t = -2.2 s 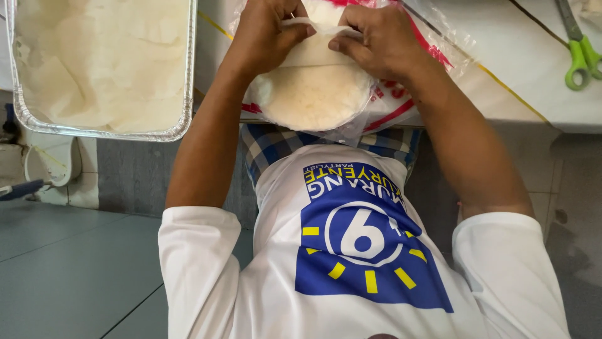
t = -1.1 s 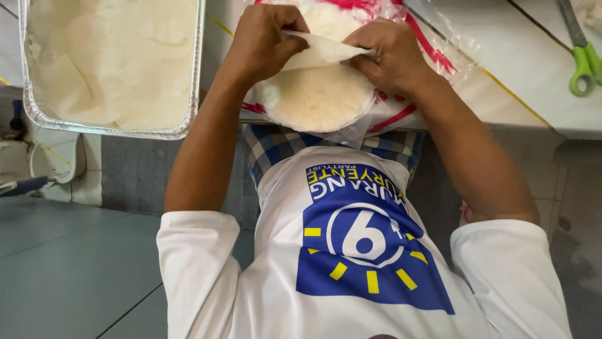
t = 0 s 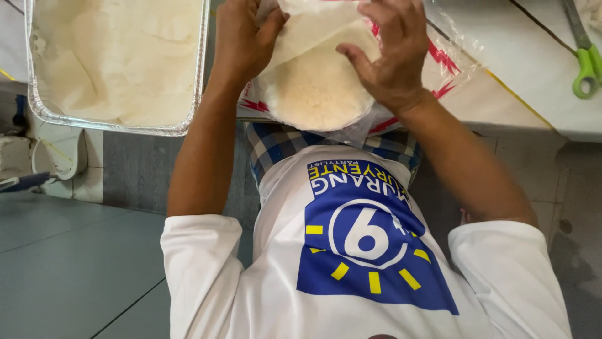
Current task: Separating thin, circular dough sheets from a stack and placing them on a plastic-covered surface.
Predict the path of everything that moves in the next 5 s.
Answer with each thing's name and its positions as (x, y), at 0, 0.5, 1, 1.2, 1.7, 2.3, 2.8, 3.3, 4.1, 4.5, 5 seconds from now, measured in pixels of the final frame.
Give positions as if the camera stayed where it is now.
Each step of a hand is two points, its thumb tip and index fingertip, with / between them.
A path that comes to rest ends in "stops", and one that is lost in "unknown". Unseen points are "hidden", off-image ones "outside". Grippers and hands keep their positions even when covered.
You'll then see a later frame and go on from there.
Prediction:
thin round dough sheet: (315, 25) (312, 23) (308, 23) (300, 24) (285, 20) (270, 18) (227, 14) (321, 55) (317, 74) (317, 75) (317, 85)
left hand: (285, 10)/(266, 27) (287, 2)/outside (305, 5)/outside outside outside outside outside/(223, 9) (356, 117)/(346, 96) (326, 144)/(318, 144) (318, 142)/(321, 140) (310, 140)/(309, 139)
right hand: (335, 38)/(366, 7) (325, 69)/(338, 45) (323, 73)/(324, 53) (324, 73)/(324, 55) (324, 72)/(324, 56) (324, 73)/(325, 58) (325, 73)/(327, 59) (374, 84)/(368, 74) (365, 98)/(369, 78) (358, 107)/(373, 88) (348, 126)/(356, 107)

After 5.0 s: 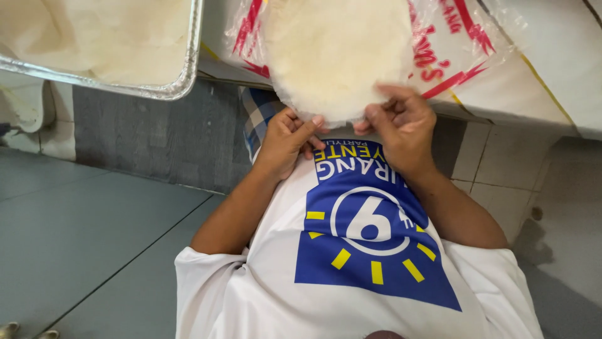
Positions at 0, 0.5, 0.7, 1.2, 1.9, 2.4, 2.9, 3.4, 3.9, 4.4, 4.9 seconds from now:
thin round dough sheet: (337, 55) (335, 58) (334, 56) (326, 47) (327, 51) (325, 49) (318, 46) (318, 46) (318, 44) (321, 46) (323, 53)
left hand: (319, 118)/(317, 116) (304, 118)/(309, 114) (307, 120)/(312, 111) (306, 115)/(310, 112) (303, 111)/(307, 107) (310, 114)/(308, 108) (311, 93)/(314, 99) (318, 83)/(320, 92) (310, 95)/(313, 99) (311, 93)/(309, 92) (319, 107)/(318, 109)
right hand: (367, 108)/(377, 87) (360, 126)/(373, 102) (338, 126)/(351, 108) (313, 117)/(317, 109) (317, 109)/(314, 99) (317, 104)/(313, 93) (312, 102)/(315, 75) (327, 76)/(328, 76) (326, 76)/(327, 82) (323, 100)/(325, 91) (324, 90)/(322, 89)

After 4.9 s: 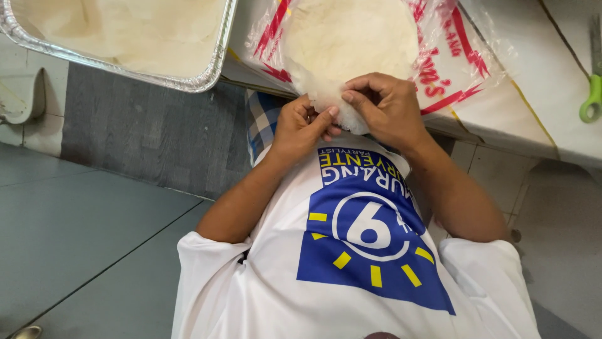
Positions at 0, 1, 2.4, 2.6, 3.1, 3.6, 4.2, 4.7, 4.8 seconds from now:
thin round dough sheet: (346, 57) (363, 46) (379, 40) (383, 51) (375, 44) (372, 54) stops
left hand: (335, 108)/(333, 111) (358, 97)/(362, 75) (384, 57)/(380, 62) (376, 52)/(372, 57) (377, 54)/(371, 52) (361, 42)/(353, 56) (366, 33)/(358, 47) stops
right hand: (344, 91)/(342, 90) (361, 88)/(364, 85) (387, 74)/(387, 70) (387, 68)/(391, 71) (377, 57)/(377, 60) (390, 53)/(388, 62) (379, 48)/(379, 49) (385, 33)/(384, 37) (386, 31)/(384, 37)

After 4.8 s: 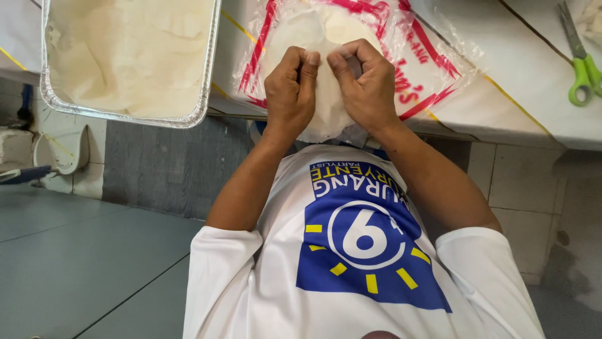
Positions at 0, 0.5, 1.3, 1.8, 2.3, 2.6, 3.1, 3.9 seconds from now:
thin round dough sheet: (323, 75) (319, 65) (323, 78) (325, 78) (323, 77) (315, 86) stops
left hand: (315, 57)/(313, 72) (329, 71)/(316, 80) (315, 62)/(309, 76) (322, 75)/(304, 92) (311, 74)/(300, 92) (315, 57)/(310, 67) (309, 56)/(308, 66) (308, 62)/(308, 70)
right hand: (330, 55)/(332, 60) (331, 52)/(334, 51) (333, 66)/(338, 73) (335, 66)/(339, 73) (336, 65)/(341, 73) (324, 82)/(329, 88) (318, 69)/(328, 77) (317, 65)/(327, 71)

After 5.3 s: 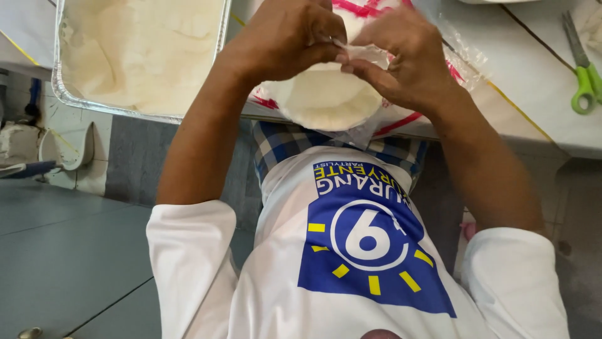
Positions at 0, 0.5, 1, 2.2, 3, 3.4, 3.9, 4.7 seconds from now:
thin round dough sheet: (339, 61) (329, 58) (332, 68) (344, 73) (345, 68) (334, 72) (324, 81) (327, 83)
left hand: (346, 54)/(337, 52) (277, 70)/(275, 63) (315, 51)/(310, 51) (342, 45)/(337, 46) (337, 36)/(331, 47) (321, 40)/(316, 60) (318, 42)/(314, 52) (314, 36)/(310, 49)
right hand: (337, 66)/(354, 42) (358, 36)/(371, 56) (348, 90)/(363, 92) (369, 59)/(364, 47) (365, 49)/(371, 54) (350, 60)/(358, 62) (334, 78)/(338, 73) (339, 55)/(344, 69)

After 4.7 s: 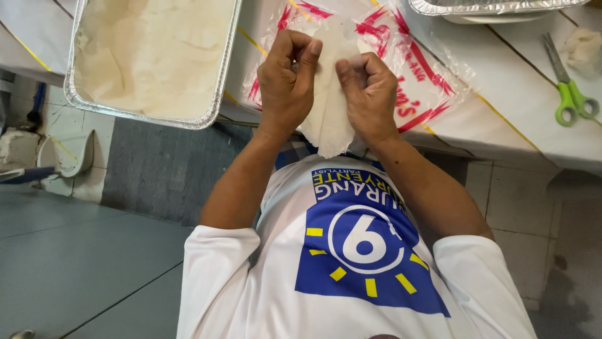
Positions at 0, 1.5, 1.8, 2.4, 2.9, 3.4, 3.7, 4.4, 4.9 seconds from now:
thin round dough sheet: (327, 87) (322, 85) (327, 84) (327, 87) (331, 87) (331, 92) (336, 96) (331, 97) (328, 98)
left hand: (316, 42)/(312, 54) (309, 67)/(302, 83) (313, 57)/(301, 84) (304, 54)/(294, 74) (306, 49)/(292, 69) (324, 55)/(324, 62) (334, 51)/(325, 59) (328, 51)/(319, 61) (312, 56)/(309, 65)
right hand: (338, 61)/(343, 75) (333, 86)/(340, 67) (334, 89)/(345, 71) (338, 89)/(347, 72) (348, 85)/(362, 57) (342, 77)/(343, 73) (345, 83)/(348, 88) (344, 67)/(347, 79) (342, 70)/(345, 82)

